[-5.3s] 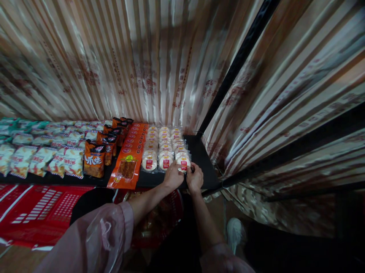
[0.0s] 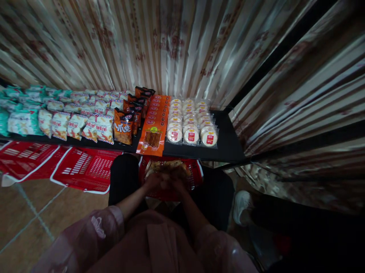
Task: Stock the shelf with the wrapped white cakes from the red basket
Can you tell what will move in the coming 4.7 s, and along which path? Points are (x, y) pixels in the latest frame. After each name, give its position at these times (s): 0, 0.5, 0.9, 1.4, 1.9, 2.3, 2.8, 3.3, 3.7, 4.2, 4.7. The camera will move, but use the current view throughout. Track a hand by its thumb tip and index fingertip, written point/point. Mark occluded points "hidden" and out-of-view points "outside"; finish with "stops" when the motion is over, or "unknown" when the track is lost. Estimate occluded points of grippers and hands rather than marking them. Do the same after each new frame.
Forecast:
wrapped round white cake with red label: (165, 178) (169, 178) (173, 177) (176, 178) (179, 176) (181, 179) (181, 183) (188, 170) (188, 163) (190, 158) (194, 147)
left hand: (161, 179)/(163, 182) (162, 175)/(167, 172) unknown
right hand: (168, 179)/(166, 178) (174, 175)/(173, 175) (178, 177)/(179, 174) (182, 181)/(183, 176) (187, 181)/(188, 173) (196, 176)/(191, 169) (189, 181)/(186, 174) (194, 172)/(196, 167) (194, 167)/(196, 162) (196, 161)/(197, 156) (200, 151)/(202, 145)

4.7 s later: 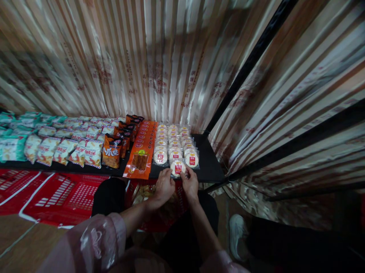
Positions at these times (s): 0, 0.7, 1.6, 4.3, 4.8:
left hand: (170, 180)/(174, 171) (172, 175)/(173, 166) (171, 175)/(172, 166) (148, 209)/(153, 205) unknown

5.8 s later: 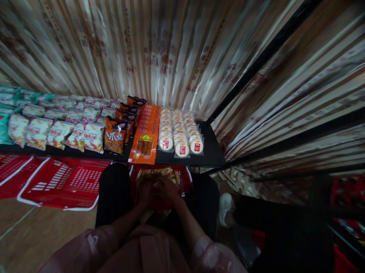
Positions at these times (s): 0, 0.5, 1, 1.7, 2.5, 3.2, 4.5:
wrapped round white cake with red label: (154, 184) (156, 181) (159, 177) (167, 168) (166, 153) (166, 150) (166, 149)
left hand: (154, 187)/(156, 188) (152, 187)/(153, 184) (154, 183)/(155, 180) (159, 176)/(160, 168) (162, 162)/(161, 152) (162, 160)/(164, 153) (164, 162)/(166, 154)
right hand: (159, 185)/(156, 182) (164, 185)/(162, 179) (165, 184)/(162, 180) (173, 171)/(173, 165) (173, 157)/(175, 149) (169, 159)/(171, 150) (168, 161)/(168, 151)

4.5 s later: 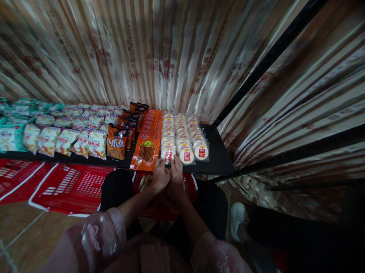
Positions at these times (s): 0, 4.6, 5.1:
left hand: (166, 170)/(168, 161) (157, 187)/(157, 191) (159, 192)/(160, 190)
right hand: (170, 168)/(170, 157) (167, 200)/(167, 197) (165, 198)/(165, 196)

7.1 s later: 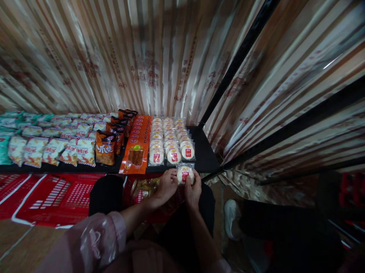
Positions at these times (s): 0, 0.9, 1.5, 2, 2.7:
wrapped round white cake with red label: (185, 175) (191, 158) (190, 157) (189, 156) (187, 154)
right hand: (189, 176)/(193, 171) (195, 159)/(199, 155) (191, 160)/(197, 154) (187, 160)/(194, 153) (185, 158)/(192, 151)

